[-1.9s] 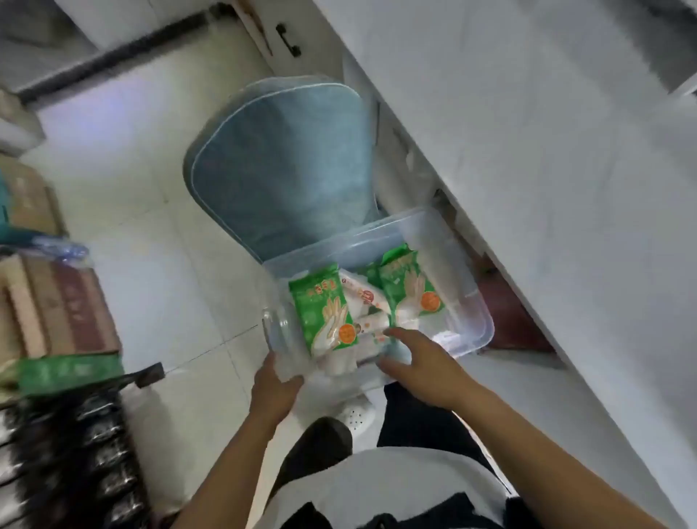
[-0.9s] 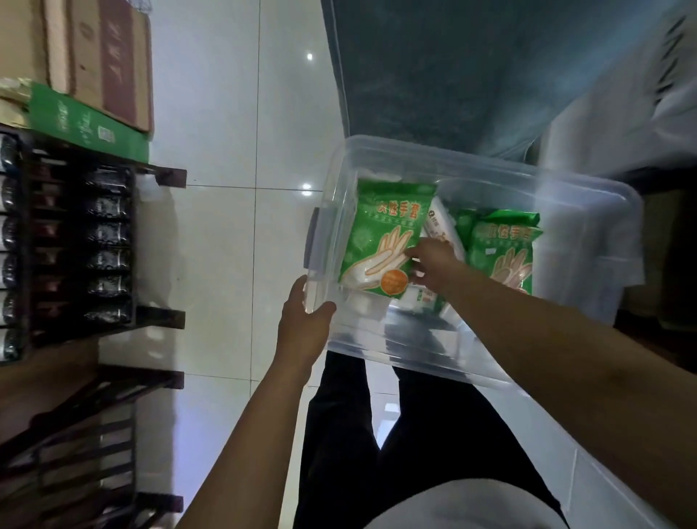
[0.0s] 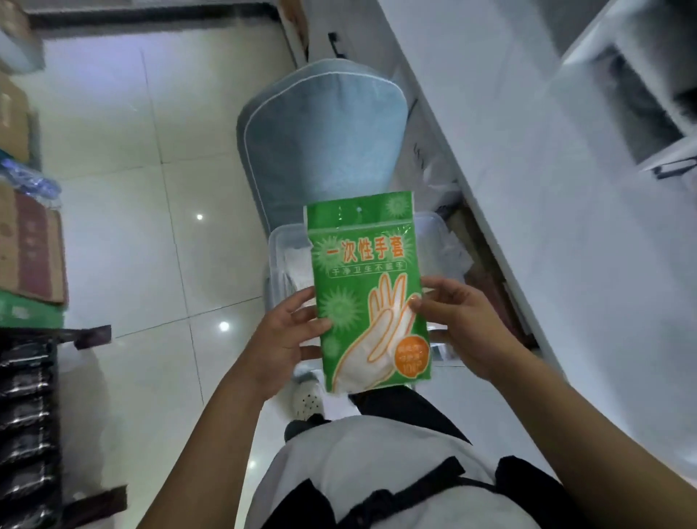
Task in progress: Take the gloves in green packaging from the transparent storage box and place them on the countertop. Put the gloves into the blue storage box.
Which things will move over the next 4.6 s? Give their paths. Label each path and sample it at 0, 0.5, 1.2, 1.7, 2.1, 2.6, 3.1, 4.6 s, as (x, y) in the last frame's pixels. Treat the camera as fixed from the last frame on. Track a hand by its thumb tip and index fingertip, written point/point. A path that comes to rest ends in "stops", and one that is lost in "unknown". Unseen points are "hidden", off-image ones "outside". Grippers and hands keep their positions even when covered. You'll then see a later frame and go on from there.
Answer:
green glove packet: (367, 292) (544, 289) (574, 245) (576, 244) (576, 244) (576, 244) (576, 244) hidden
green glove packet with price sticker: (396, 282) (396, 282) (396, 282) (396, 282) (396, 282) (405, 283) (421, 251) (597, 241)
left hand: (330, 325)/(329, 291) (506, 293)/(529, 268) (536, 261)/(535, 227) (406, 308)/(391, 303) (392, 302)/(379, 303) (391, 303)/(390, 302) (400, 270)/(396, 254) (546, 263)/(548, 244)
right hand: (408, 309)/(407, 295) (583, 307)/(586, 292) (572, 271)/(585, 249) (508, 292)/(528, 256) (516, 303)/(538, 272) (524, 300)/(541, 273) (527, 294)/(535, 275) (603, 275)/(628, 250)

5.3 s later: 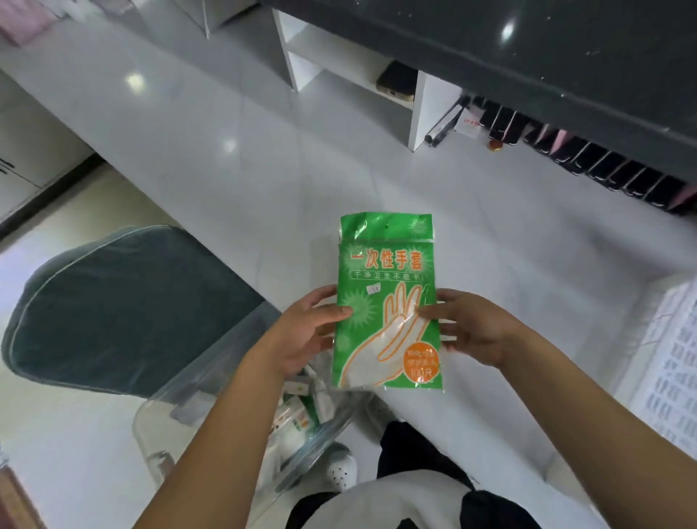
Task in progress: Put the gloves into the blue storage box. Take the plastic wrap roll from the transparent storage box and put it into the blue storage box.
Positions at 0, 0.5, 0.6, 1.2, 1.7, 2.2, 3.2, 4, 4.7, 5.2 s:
green glove packet with price sticker: (388, 302) (384, 522) outside outside hidden outside outside outside stops
left hand: (356, 312)/(352, 291) (330, 526)/(350, 445) outside/(392, 496) outside outside outside outside outside outside outside
right hand: (416, 314)/(410, 303) outside/(422, 510) outside unknown

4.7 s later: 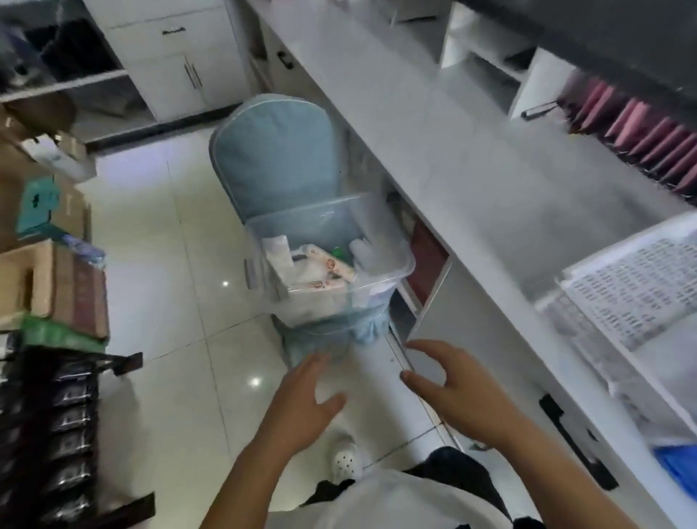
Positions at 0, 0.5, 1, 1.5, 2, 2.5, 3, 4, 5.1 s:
plastic wrap roll: (329, 263) (329, 263) (329, 261) (335, 282) (365, 259) (371, 272) (378, 244) outside outside
plastic wrap roll: (318, 286) (318, 286) (318, 286) (318, 286) (320, 283) (324, 297) (307, 250) (540, 361) outside
left hand: (350, 392)/(336, 347) (294, 319)/(284, 299) (293, 264)/(290, 258) (312, 291)/(314, 288) (305, 276)/(306, 272) (313, 289)/(314, 283) (299, 249)/(298, 239) (523, 390)/(546, 360) outside
right hand: (406, 373)/(404, 341) (348, 271)/(352, 261) (323, 245)/(329, 242) (328, 263)/(333, 258) (345, 234)/(356, 228) (353, 246)/(366, 239) (341, 226)/(357, 214) outside outside

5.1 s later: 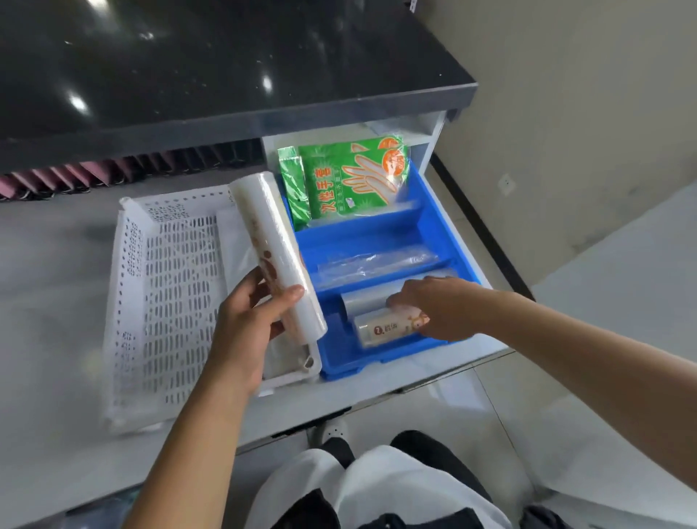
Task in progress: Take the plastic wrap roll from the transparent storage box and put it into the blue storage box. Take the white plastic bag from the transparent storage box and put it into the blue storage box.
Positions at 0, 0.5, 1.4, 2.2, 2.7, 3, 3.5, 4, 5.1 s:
plastic wrap roll: (278, 259) (266, 239) (423, 290) (412, 299) (407, 297) (407, 297) hidden hidden hidden
left hand: (300, 290)/(290, 262) (295, 272)/(279, 247) (406, 311)/(412, 272) (410, 320)/(405, 274) (395, 385)/(352, 328) outside outside outside outside
right hand: (417, 322)/(384, 302) (416, 316)/(397, 314) (508, 302)/(496, 281) (502, 334)/(478, 300) (467, 390)/(439, 340) outside outside outside outside

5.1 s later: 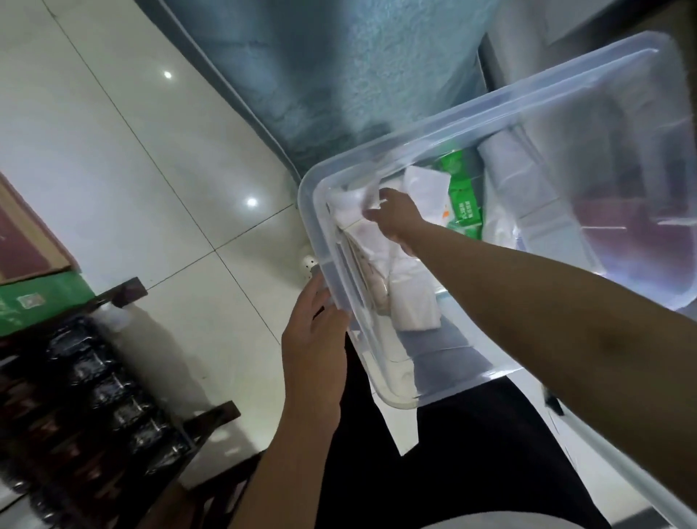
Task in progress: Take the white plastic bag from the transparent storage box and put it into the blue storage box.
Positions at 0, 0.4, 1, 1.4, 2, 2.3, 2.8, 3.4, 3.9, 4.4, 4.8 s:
wide bundle of white plastic bags: (365, 229) (399, 227) (481, 274) (458, 263) (454, 255) (460, 260) (481, 270) hidden outside outside outside
narrow bundle of white plastic bags: (499, 218) (499, 218) (499, 218) (499, 218) (491, 216) (487, 218) (524, 248) outside outside outside outside
left hand: (346, 310)/(335, 266) (338, 274)/(341, 228) (478, 282)/(476, 240) (437, 273)/(451, 248) (436, 267)/(445, 245) (441, 272)/(450, 255) (448, 288)/(455, 226) unknown
right hand: (363, 214)/(371, 198) (417, 226)/(414, 227) (497, 266)/(478, 258) (470, 263)/(490, 252) (468, 231)/(471, 247) (480, 241)/(494, 243) (533, 289)/(528, 266) unknown

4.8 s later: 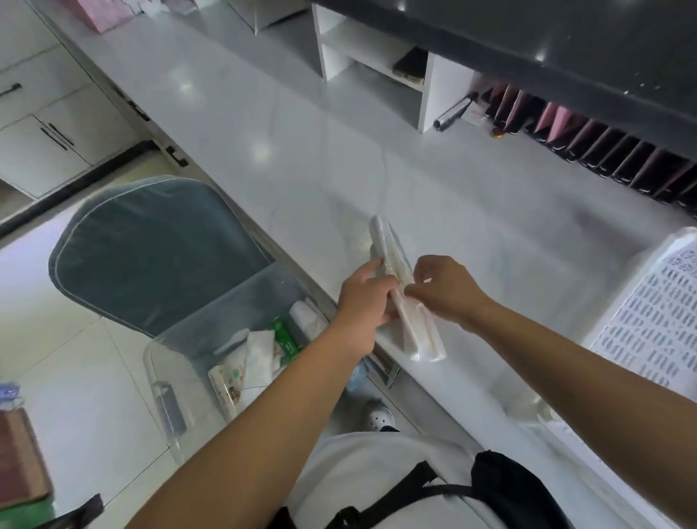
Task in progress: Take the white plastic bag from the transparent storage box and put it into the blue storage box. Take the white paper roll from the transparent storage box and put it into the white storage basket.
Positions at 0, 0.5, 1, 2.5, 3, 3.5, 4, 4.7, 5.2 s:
wide bundle of white plastic bags: (401, 292) (418, 296) (352, 402) outside outside outside outside outside hidden
narrow bundle of white plastic bags: (419, 300) (435, 290) (366, 394) outside outside outside outside outside hidden
left hand: (394, 286)/(387, 256) (396, 289)/(409, 286) (338, 325)/(357, 313) unknown
right hand: (409, 291)/(419, 289) (419, 300)/(424, 283) (376, 406)/(375, 361) outside outside outside outside outside outside

